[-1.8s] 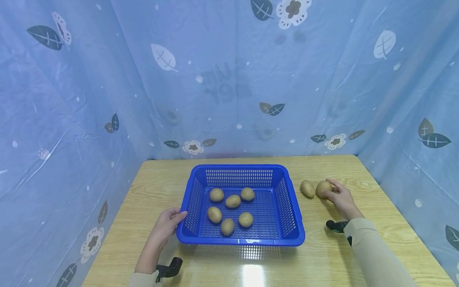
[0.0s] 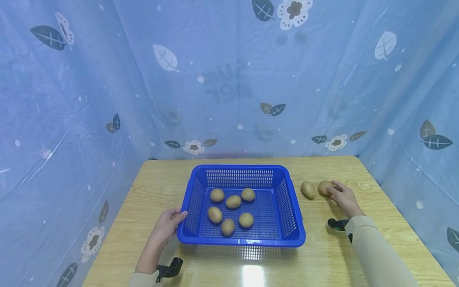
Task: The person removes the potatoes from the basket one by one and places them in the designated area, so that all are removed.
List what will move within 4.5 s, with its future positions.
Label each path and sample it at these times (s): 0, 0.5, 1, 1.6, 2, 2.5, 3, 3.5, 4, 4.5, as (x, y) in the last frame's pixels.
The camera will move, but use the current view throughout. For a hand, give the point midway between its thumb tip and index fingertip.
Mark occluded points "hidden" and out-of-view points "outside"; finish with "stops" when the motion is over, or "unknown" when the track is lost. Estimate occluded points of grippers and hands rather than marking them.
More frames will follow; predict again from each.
right hand: (333, 183) (337, 183) (339, 178) (328, 168) (318, 164) (310, 162) (299, 163) (284, 163) (271, 162) (262, 163)

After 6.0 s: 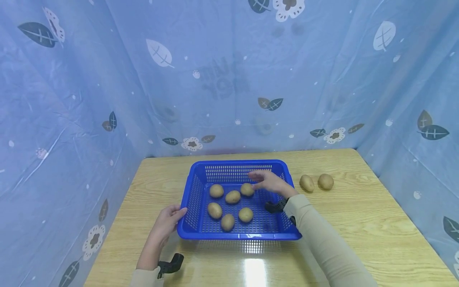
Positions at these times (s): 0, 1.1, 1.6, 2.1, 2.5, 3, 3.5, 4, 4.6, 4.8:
yellow-brown potato: (247, 190) (247, 190) (247, 189) (246, 191) (246, 190) (246, 186) (244, 181) (243, 173) (245, 167) (246, 166)
right hand: (251, 182) (248, 186) (247, 188) (246, 192) (246, 191) (245, 187) (242, 180) (241, 172) (243, 167) (245, 165)

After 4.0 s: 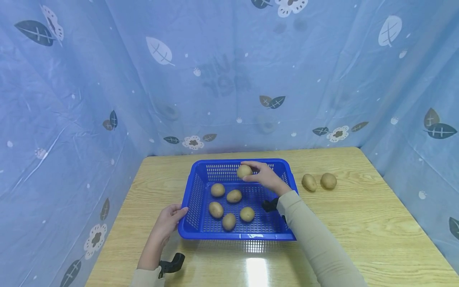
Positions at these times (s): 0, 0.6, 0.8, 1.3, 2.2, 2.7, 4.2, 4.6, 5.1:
yellow-brown potato: (245, 172) (246, 167) (248, 165) (251, 161) (262, 159) (274, 156) (322, 160) (331, 167) (337, 173)
right hand: (243, 171) (245, 166) (246, 164) (250, 159) (261, 156) (275, 154) (325, 157) (334, 163) (341, 170)

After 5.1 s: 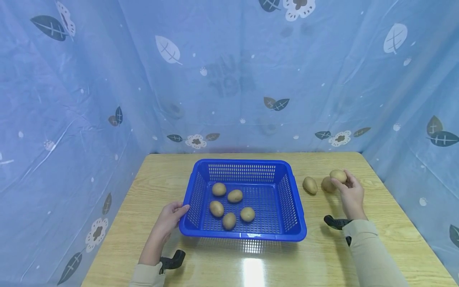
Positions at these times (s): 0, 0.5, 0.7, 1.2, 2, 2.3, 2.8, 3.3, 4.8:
yellow-brown potato: (339, 177) (348, 181) (348, 183) (348, 187) stops
right hand: (343, 174) (353, 179) (353, 180) (353, 183) (352, 183) (353, 184) (353, 184) (354, 185) (362, 183)

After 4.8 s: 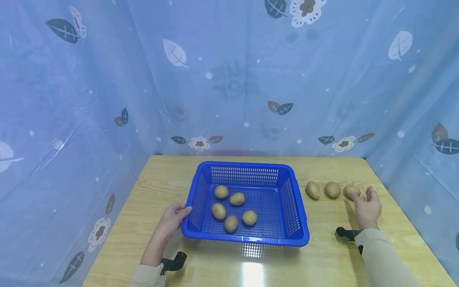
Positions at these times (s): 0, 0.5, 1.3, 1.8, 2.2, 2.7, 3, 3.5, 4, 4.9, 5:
right hand: (366, 189) (358, 174) (335, 160) (315, 158) (301, 159) (284, 160) (276, 160) (264, 160) (256, 169) (248, 191) (248, 192)

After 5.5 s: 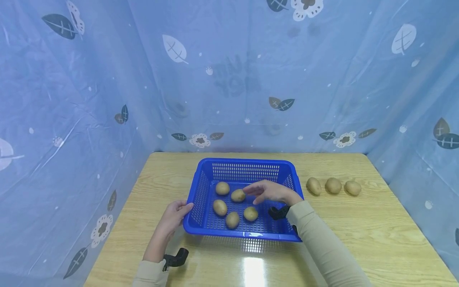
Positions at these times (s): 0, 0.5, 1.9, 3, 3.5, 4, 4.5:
round yellowish potato: (250, 214) (250, 214) (249, 214) (249, 213) (247, 207) (245, 198) (245, 189)
right hand: (249, 199) (252, 208) (250, 215) (250, 215) (248, 209) (245, 199) (245, 189)

